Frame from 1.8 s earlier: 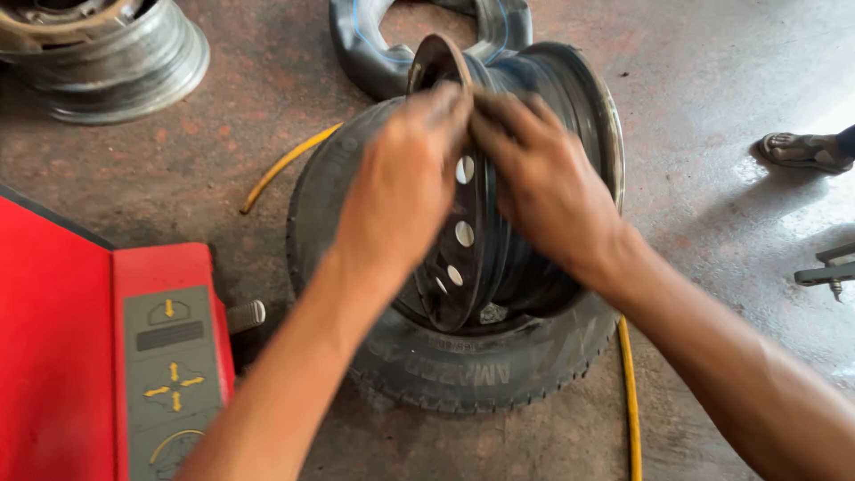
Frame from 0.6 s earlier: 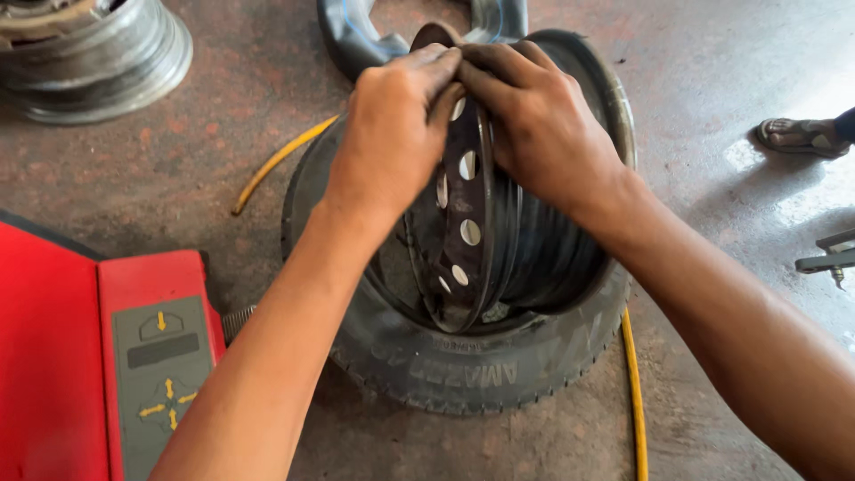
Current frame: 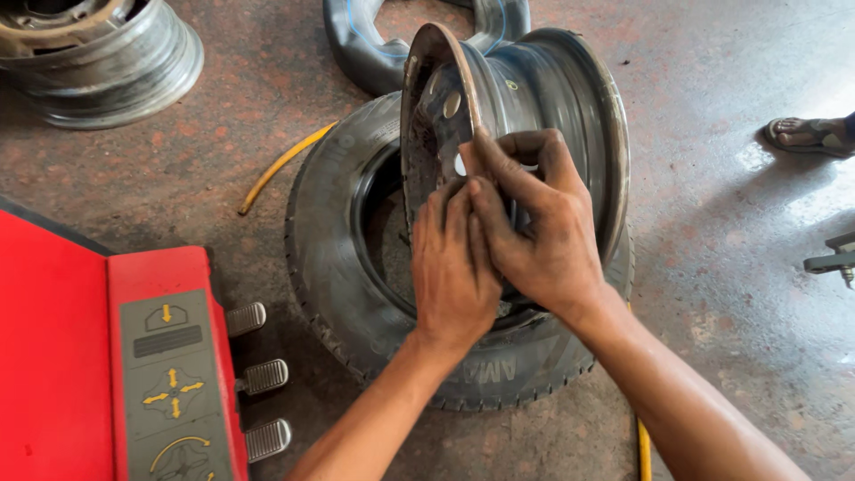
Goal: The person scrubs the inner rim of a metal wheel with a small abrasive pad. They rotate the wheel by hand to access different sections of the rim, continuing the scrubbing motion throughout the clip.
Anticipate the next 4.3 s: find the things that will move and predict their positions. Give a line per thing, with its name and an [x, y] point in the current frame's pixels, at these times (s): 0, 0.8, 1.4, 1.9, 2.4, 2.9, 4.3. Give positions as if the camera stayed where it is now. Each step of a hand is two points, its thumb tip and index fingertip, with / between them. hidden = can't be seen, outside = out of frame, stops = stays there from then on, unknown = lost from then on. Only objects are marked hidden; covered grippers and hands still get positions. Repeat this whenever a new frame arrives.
small brown abrasive pad: [472, 155] [456, 85] [460, 99] [480, 119] [470, 139] [459, 127] [466, 121]
left hand: [484, 214]/[479, 175] [466, 228]/[457, 201] [465, 235]/[459, 210] [473, 219]/[466, 196] [475, 223]/[467, 198] [480, 225]/[459, 195] [467, 210]/[448, 180]
right hand: [481, 182]/[486, 125] [456, 123]/[457, 91] [465, 129]/[462, 91] [490, 130]/[486, 112] [491, 160]/[466, 130] [474, 148]/[455, 123] [486, 170]/[474, 150]

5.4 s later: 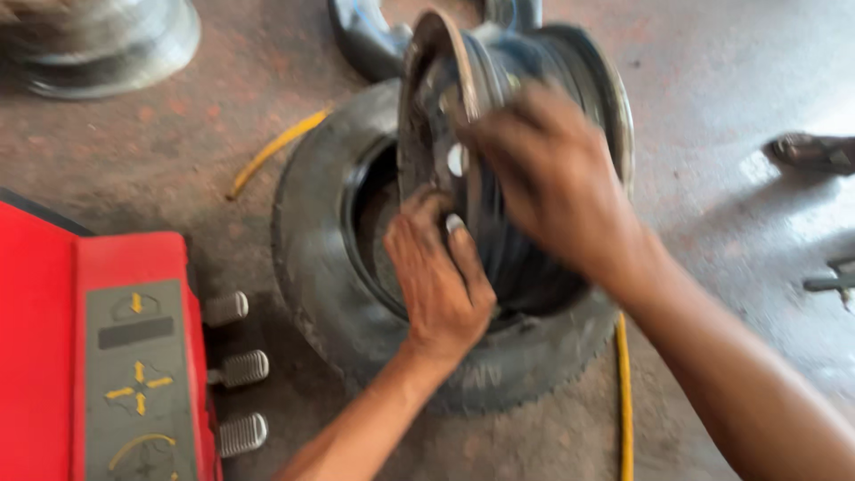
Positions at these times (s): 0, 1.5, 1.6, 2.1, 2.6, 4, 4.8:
dark steel wheel rim: [514, 163] [514, 153] [514, 161] [508, 161] [516, 172] [524, 178] [508, 182]
small brown abrasive pad: [461, 124] hidden [481, 173] [470, 70] hidden [478, 54] [572, 112]
left hand: [464, 226]/[447, 194] [443, 130]/[471, 79] [457, 208]/[480, 164] [435, 120]/[457, 76] [443, 110]/[466, 58] [468, 60]/[481, 35] [471, 318]/[459, 311]
right hand: [482, 159]/[464, 134] [487, 145]/[475, 115] [488, 185]/[473, 153] [480, 116]/[466, 86] [484, 122]/[472, 101] [478, 79]/[476, 63] [588, 117]/[581, 99]

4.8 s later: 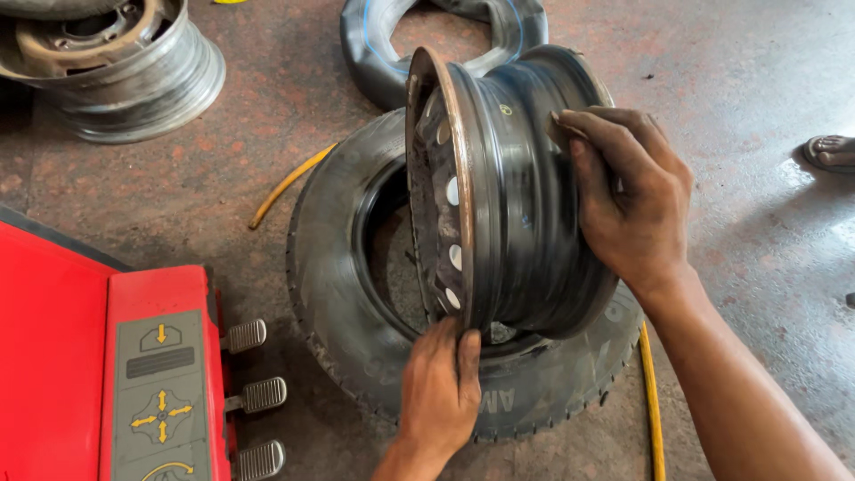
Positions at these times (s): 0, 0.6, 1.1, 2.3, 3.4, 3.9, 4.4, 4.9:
dark steel wheel rim: [512, 194] [533, 189] [520, 194] [505, 199] [513, 206] [511, 189] [501, 175] [500, 181]
small brown abrasive pad: [561, 128] [510, 153] [474, 107] [459, 162] hidden [458, 132] hidden hidden
left hand: [477, 328]/[468, 321] [480, 220]/[461, 177] [454, 137]/[464, 103] [442, 181]/[455, 138] [433, 168]/[463, 150] [429, 178]/[451, 147] [440, 184]/[453, 158] [430, 188]/[448, 147]
right hand: [577, 132]/[570, 115] [531, 169]/[519, 141] [489, 136]/[477, 109] [490, 167]/[462, 134] [483, 189]/[483, 173] [482, 167]/[465, 136] [497, 188]/[456, 150] [498, 185]/[458, 148]

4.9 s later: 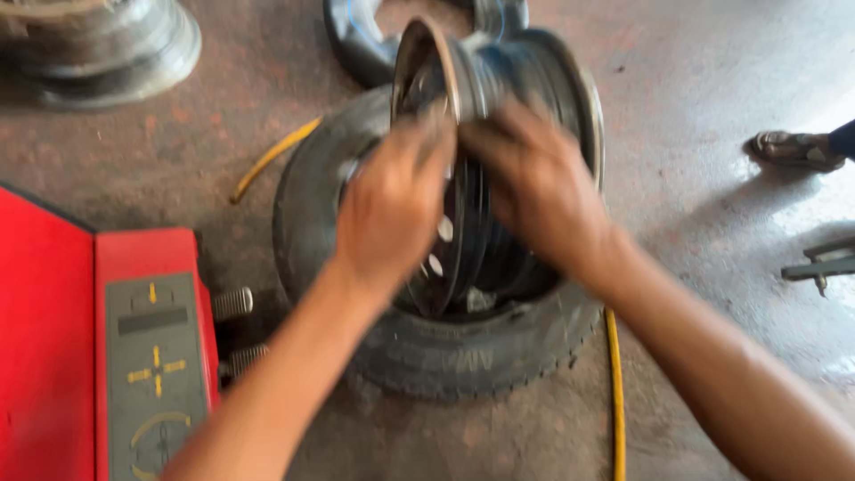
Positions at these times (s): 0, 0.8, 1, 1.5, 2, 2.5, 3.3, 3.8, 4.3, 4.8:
dark steel wheel rim: [497, 167] [507, 194] [502, 192] [509, 187] [510, 175] [506, 165] [505, 166] [502, 188] [505, 194] [502, 183]
small brown abrasive pad: hidden [450, 70] [455, 145] [454, 101] [452, 57] [531, 148] [475, 120] [468, 177] [467, 85] hidden
left hand: [429, 173]/[448, 133] [421, 111]/[440, 66] [432, 165]/[451, 130] [426, 117]/[448, 81] [416, 88]/[442, 53] [463, 261]/[434, 236] [445, 180]/[469, 121] [449, 197]/[462, 162] [429, 122]/[457, 81] [433, 166]/[461, 128]
right hand: [494, 171]/[457, 134] [480, 104]/[452, 69] [498, 172]/[461, 131] [494, 123]/[463, 81] [479, 86]/[451, 57] [549, 180]/[531, 145] [494, 162]/[477, 124] [508, 194]/[477, 152] [485, 107]/[462, 80] [490, 179]/[476, 150]

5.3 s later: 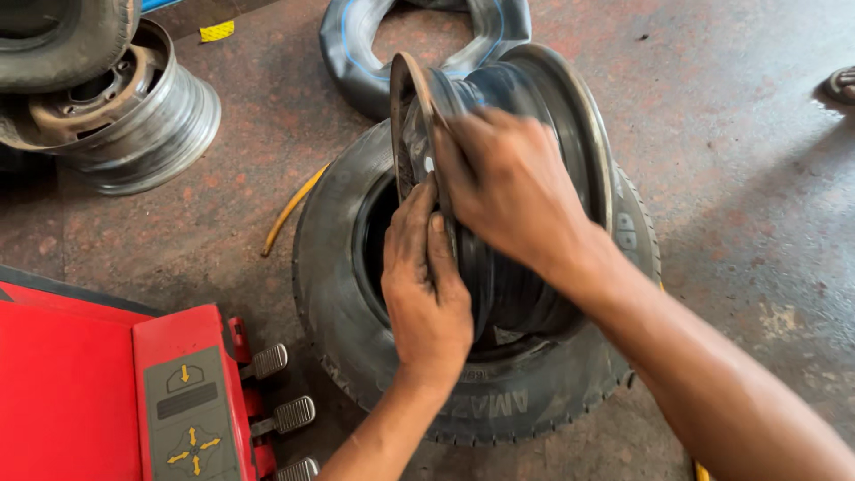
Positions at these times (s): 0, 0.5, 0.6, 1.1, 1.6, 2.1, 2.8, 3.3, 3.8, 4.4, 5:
dark steel wheel rim: [502, 194] [504, 185] [498, 191] [495, 188] [491, 190] [489, 202] [481, 192] [492, 201] [495, 203] [490, 205] [505, 195]
small brown abrasive pad: hidden hidden [442, 187] [455, 204] [443, 140] [449, 220] hidden hidden hidden [498, 190] [458, 161]
left hand: [439, 220]/[430, 181] [437, 244]/[432, 200] [432, 249]/[428, 206] [435, 217]/[420, 175] [421, 212]/[432, 162] [423, 247]/[431, 198] [423, 215]/[436, 165] [407, 180]/[419, 132] [400, 189]/[420, 149] [459, 211]/[456, 205] [468, 227]/[449, 231]
right hand: [437, 141]/[448, 138] [437, 155]/[452, 148] [446, 202]/[446, 183] [470, 243]/[457, 193] [492, 214]/[453, 169] [485, 231]/[445, 200] [490, 213]/[449, 168] [480, 172]/[436, 134] [463, 179]/[433, 149] [522, 174]/[530, 137] [454, 174]/[461, 158]

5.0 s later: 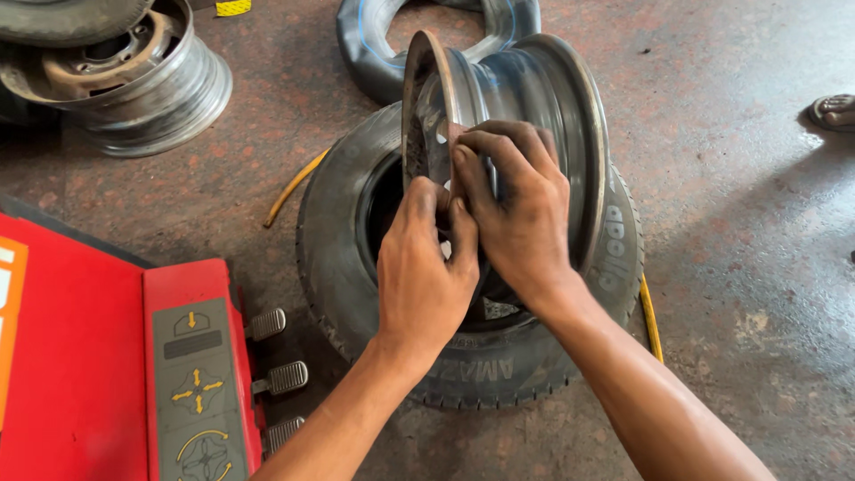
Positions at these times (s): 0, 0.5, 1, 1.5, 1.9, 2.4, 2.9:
small brown abrasive pad: [461, 140] [449, 110] [451, 147] [445, 142] [445, 93] [445, 118] [434, 63]
left hand: [467, 203]/[449, 207] [463, 230]/[451, 200] [463, 235]/[452, 203] [464, 238]/[454, 210] [462, 233]/[452, 211] [464, 233]/[451, 210] [465, 246]/[453, 223]
right hand: [457, 153]/[464, 137] [456, 139]/[445, 102] [465, 178]/[446, 140] [461, 178]/[439, 140] [461, 125]/[443, 93] [466, 150]/[444, 124] [442, 76]/[427, 60]

